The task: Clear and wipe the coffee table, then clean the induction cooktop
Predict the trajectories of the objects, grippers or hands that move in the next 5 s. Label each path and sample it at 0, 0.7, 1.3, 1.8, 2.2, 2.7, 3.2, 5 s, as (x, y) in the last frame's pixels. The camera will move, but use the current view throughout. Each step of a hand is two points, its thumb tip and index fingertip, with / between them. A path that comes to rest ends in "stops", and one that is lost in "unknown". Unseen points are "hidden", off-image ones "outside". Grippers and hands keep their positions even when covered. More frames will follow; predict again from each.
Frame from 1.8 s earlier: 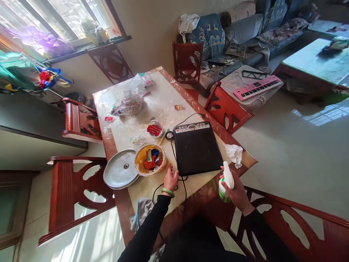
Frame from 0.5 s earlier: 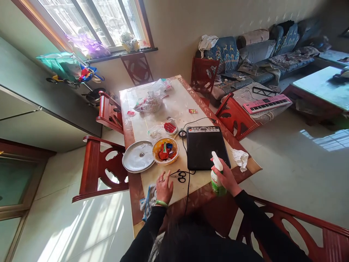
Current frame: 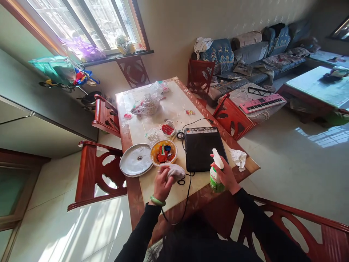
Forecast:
green and white spray bottle: (216, 175) (221, 178) (224, 179) (211, 171) (208, 176) (225, 187) (209, 167) (213, 187)
grey cloth with blue trim: (174, 172) (183, 181) (188, 179) (189, 178) (188, 180) (189, 182) (191, 178) (186, 178)
left hand: (171, 176)/(174, 175) (183, 173)/(183, 173) (186, 170)/(187, 172) (186, 169)/(187, 171) (186, 172)/(186, 173) (186, 173)/(187, 174) (189, 170)/(190, 170) (184, 168)/(184, 169)

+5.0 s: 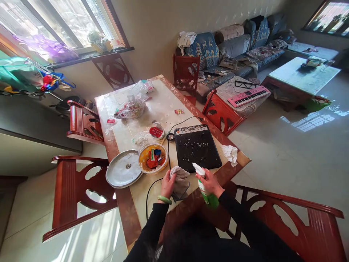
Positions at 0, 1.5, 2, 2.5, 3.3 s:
green and white spray bottle: (207, 188) (214, 158) (194, 147) (195, 157) (196, 179)
grey cloth with blue trim: (180, 182) (185, 180) (179, 176) (181, 174) (169, 175)
left hand: (175, 173)/(176, 174) (182, 171)/(181, 172) (177, 167)/(176, 169) (179, 165)/(179, 166) (163, 167)/(164, 165)
right hand: (197, 174)/(198, 175) (208, 141)/(207, 146) (184, 132)/(185, 135) unknown

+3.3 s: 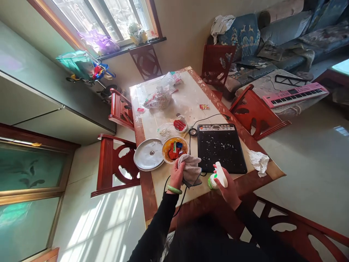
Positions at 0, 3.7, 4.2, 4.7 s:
green and white spray bottle: (216, 179) (161, 170) stops
grey cloth with blue trim: (190, 170) (243, 174) (255, 175) (236, 173)
right hand: (215, 178)/(216, 166) (241, 173)/(244, 172) (264, 174)/(263, 172) (242, 172)/(238, 169)

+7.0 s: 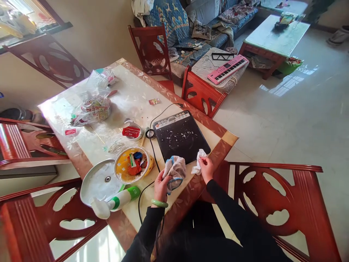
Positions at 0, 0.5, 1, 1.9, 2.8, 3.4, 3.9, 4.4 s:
grey cloth with blue trim: (175, 172) (173, 173) (172, 177) (153, 185) (168, 187) (161, 187) (159, 188) (159, 185)
crumpled white tissue: (199, 162) (205, 157) (200, 161) (161, 163) (191, 139) (159, 152) (156, 150) (158, 154)
left hand: (172, 175)/(169, 169) (171, 176)/(167, 170) (167, 178)/(166, 174) (150, 191)/(148, 185) (167, 188)/(168, 182) (158, 190)/(160, 183) (156, 191)/(157, 184) (157, 188)/(157, 181)
right hand: (204, 155)/(204, 157) (206, 153)/(206, 156) (199, 156)/(201, 159) (166, 164)/(166, 166) (193, 137)/(191, 136) (164, 154)/(164, 154) (163, 154)/(164, 155) (163, 158)/(166, 159)

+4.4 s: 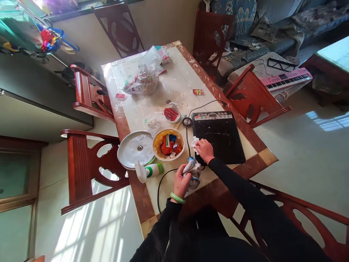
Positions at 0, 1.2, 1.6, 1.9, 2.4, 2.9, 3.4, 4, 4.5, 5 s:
grey cloth with blue trim: (193, 173) hidden (195, 178) (203, 176) (208, 170) (203, 169) (204, 169) (203, 169) (216, 167) (215, 167)
crumpled white tissue: (195, 143) (234, 144) (235, 172) (235, 167) (237, 154) (242, 144) (245, 147) (242, 159) (243, 158) (242, 155)
black induction cooktop: (218, 138) (214, 141) (216, 159) stops
right hand: (195, 149)/(197, 151) (236, 141)/(236, 142) (238, 167)/(237, 168) (235, 157)/(233, 158) (233, 151)/(229, 151) (244, 149)/(240, 149) (248, 149)/(244, 150) (246, 152)/(242, 152) (246, 154)/(242, 153) (246, 150)/(242, 150)

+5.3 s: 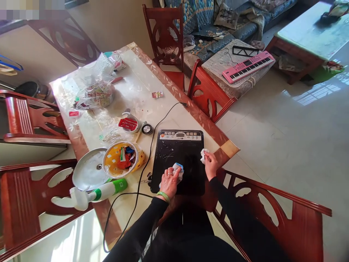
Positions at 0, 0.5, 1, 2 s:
crumpled white tissue: (203, 155) (203, 151) (201, 133) (204, 159)
right hand: (206, 149)/(203, 148) (205, 144)/(203, 143) (203, 134)/(200, 134) (206, 164)/(203, 163)

